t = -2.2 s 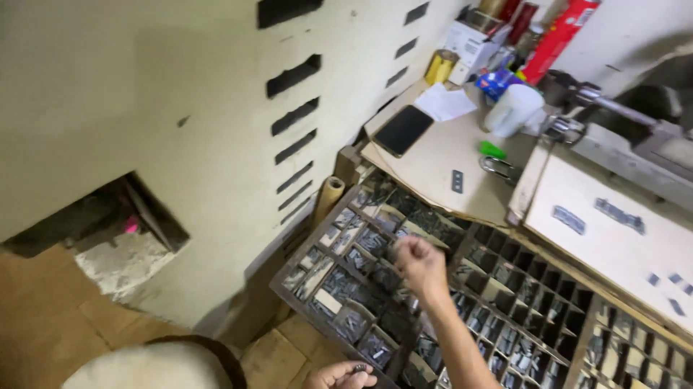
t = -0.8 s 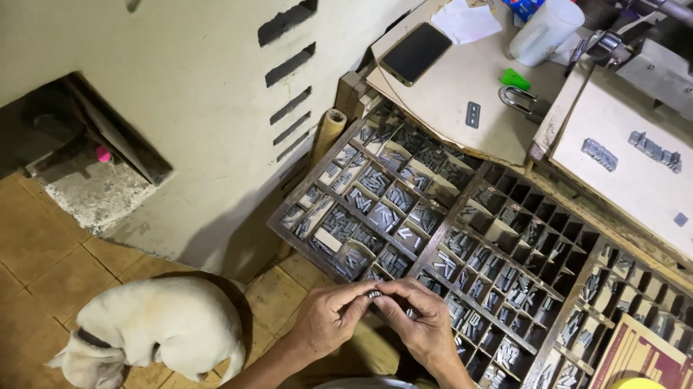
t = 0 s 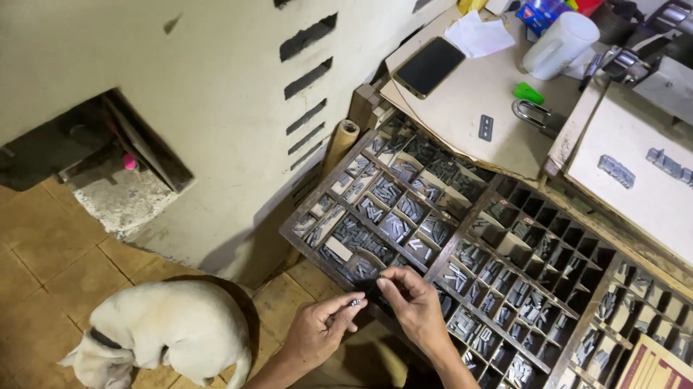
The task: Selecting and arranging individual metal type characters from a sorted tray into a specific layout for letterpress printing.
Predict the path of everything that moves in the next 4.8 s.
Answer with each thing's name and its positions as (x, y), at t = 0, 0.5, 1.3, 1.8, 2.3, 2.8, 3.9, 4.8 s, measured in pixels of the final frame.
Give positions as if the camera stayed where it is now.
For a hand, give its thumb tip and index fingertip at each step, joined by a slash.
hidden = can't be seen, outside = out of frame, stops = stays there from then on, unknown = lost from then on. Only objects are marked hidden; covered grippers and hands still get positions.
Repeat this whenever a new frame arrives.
small row of metal type: (355, 303) (356, 300) (374, 298) (367, 294) (349, 296) (395, 319) (449, 360) (442, 358)
left hand: (356, 308)/(364, 296) (354, 307)/(364, 294) (371, 306)/(381, 288) (368, 302)/(375, 292) (357, 295)/(365, 288) (399, 324)/(408, 317) (434, 363)/(453, 341) (439, 366)/(456, 342)
right hand: (383, 283)/(378, 279) (390, 283)/(386, 276) (394, 295)/(386, 282) (399, 281)/(398, 279) (393, 167)/(395, 164) (525, 347)/(521, 338) (450, 373)/(452, 354) (530, 341)/(533, 332)

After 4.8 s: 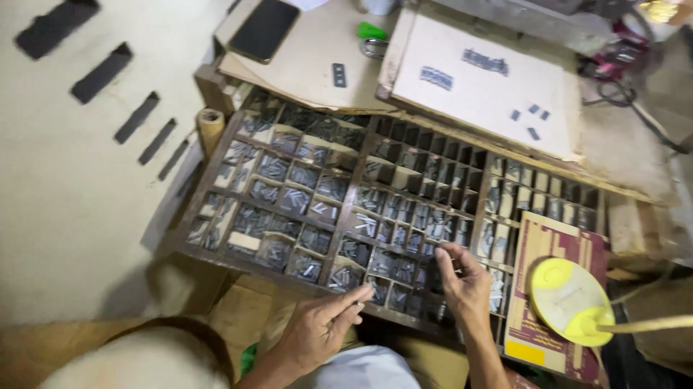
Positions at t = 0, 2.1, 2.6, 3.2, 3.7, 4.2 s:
long row of metal type: (440, 79) (459, 90) (410, 191) (359, 297) (314, 308) (292, 308)
left hand: (356, 311)/(367, 284) (307, 258)/(299, 234) (368, 240)/(374, 205) (357, 304)/(366, 284) (320, 311)/(329, 304) (292, 307)/(306, 309)
right hand: (439, 256)/(441, 247) (451, 105)/(452, 79) (382, 228)/(380, 196) (366, 304)/(364, 292) (330, 279)/(331, 279) (230, 239)/(232, 232)

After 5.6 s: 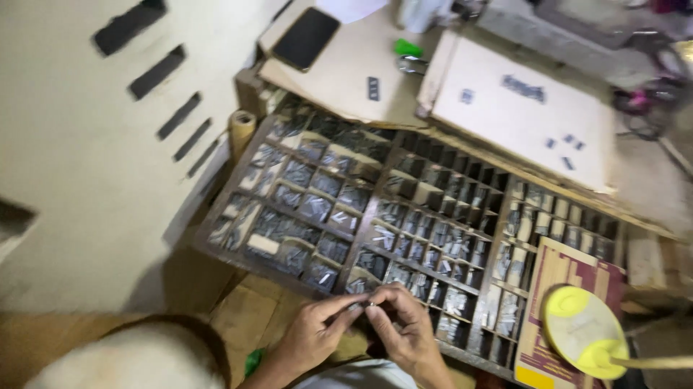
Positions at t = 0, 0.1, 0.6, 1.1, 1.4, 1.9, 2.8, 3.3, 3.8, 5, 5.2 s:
long row of metal type: (358, 306) (345, 306) (332, 307) (332, 306) (354, 301) (363, 309) (321, 295) (328, 301) (331, 301) (349, 302) (332, 310)
left hand: (356, 310)/(366, 296) (349, 309)/(358, 301) (339, 307)/(348, 302) (337, 308)/(345, 299) (356, 306)/(367, 294) (355, 315)/(368, 292) (324, 294)/(335, 285) (334, 300)/(341, 290) (334, 300)/(346, 290) (343, 311)/(356, 286) (335, 313)/(347, 291)
right hand: (373, 308)/(371, 302) (388, 303)/(386, 303) (448, 285)/(465, 265) (438, 300)/(437, 290) (439, 268)/(446, 249) (368, 318)/(362, 303) (366, 199)/(363, 199) (393, 286)/(406, 256) (352, 260)/(348, 263) (358, 306)/(352, 299) (377, 297)/(373, 289)

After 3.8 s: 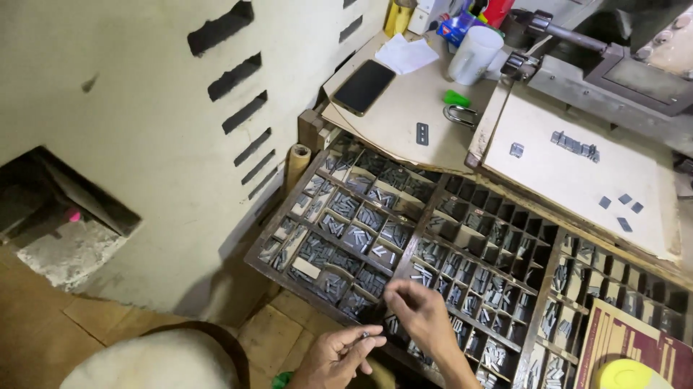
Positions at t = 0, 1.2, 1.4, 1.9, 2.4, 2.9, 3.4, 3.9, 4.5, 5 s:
long row of metal type: (365, 335) (383, 339) (366, 345) (367, 347) (370, 353) (354, 345) (358, 328) hidden hidden hidden
left hand: (369, 335)/(380, 326) (377, 347)/(391, 323) (369, 348)/(381, 328) (367, 351)/(379, 333) (369, 355)/(384, 336) (352, 350)/(367, 329) (358, 336)/(365, 310) (292, 293)/(278, 262) (299, 277)/(288, 241) (309, 271)/(299, 240)
right hand: (389, 296)/(384, 299) (392, 345)/(387, 336) (411, 338)/(407, 329) (409, 341)/(423, 317) (402, 329)/(399, 327) (313, 247)/(311, 238) (372, 336)/(362, 323) (430, 342)/(430, 333) (473, 297)/(476, 286) (510, 148)/(515, 147)

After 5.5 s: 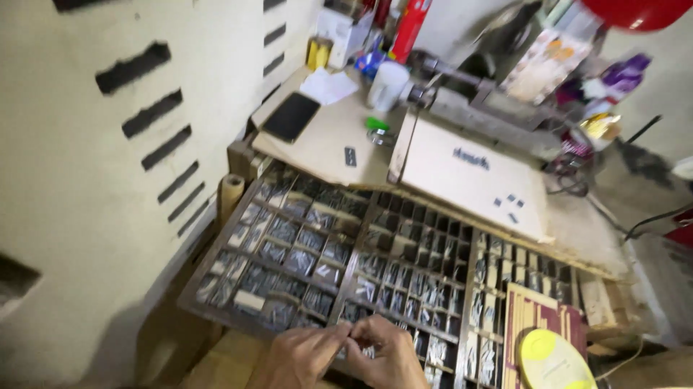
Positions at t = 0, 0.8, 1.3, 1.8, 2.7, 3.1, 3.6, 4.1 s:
short block of metal type: (404, 240) (360, 383) (328, 376) (313, 355) (344, 359) (321, 355) (317, 345) hidden
left hand: (362, 380)/(352, 320) outside/(365, 367) (333, 375)/(339, 371) (315, 352)/(324, 342) (339, 366)/(348, 345) (325, 358)/(333, 342) (323, 352)/(329, 332) (310, 374)/(316, 344)
right hand: (348, 340)/(350, 339) outside/(359, 379) (355, 346)/(355, 338) (295, 200)/(298, 195) (350, 362)/(345, 355) (335, 255)/(331, 259) (349, 330)/(340, 324) (366, 357)/(363, 352)

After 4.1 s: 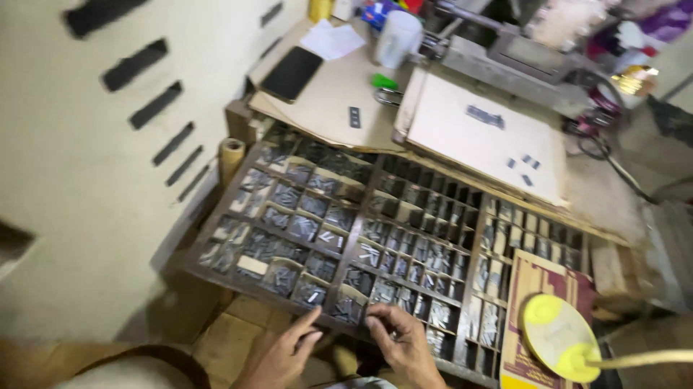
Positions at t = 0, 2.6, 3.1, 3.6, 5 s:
dark wooden tray full of metal type: (390, 243) (367, 238) (378, 227) (424, 224) (420, 192)
yellow gooseneck desk lamp: (561, 337) (561, 337) (561, 337) (561, 337) (645, 235)
maroon and tan cardboard piece: (547, 319) (552, 333) (565, 318) (548, 255) (541, 235)
right hand: (370, 320)/(368, 316) outside/(552, 369) (592, 365)/(567, 340) (597, 279)/(577, 261) (676, 239)/(670, 239)

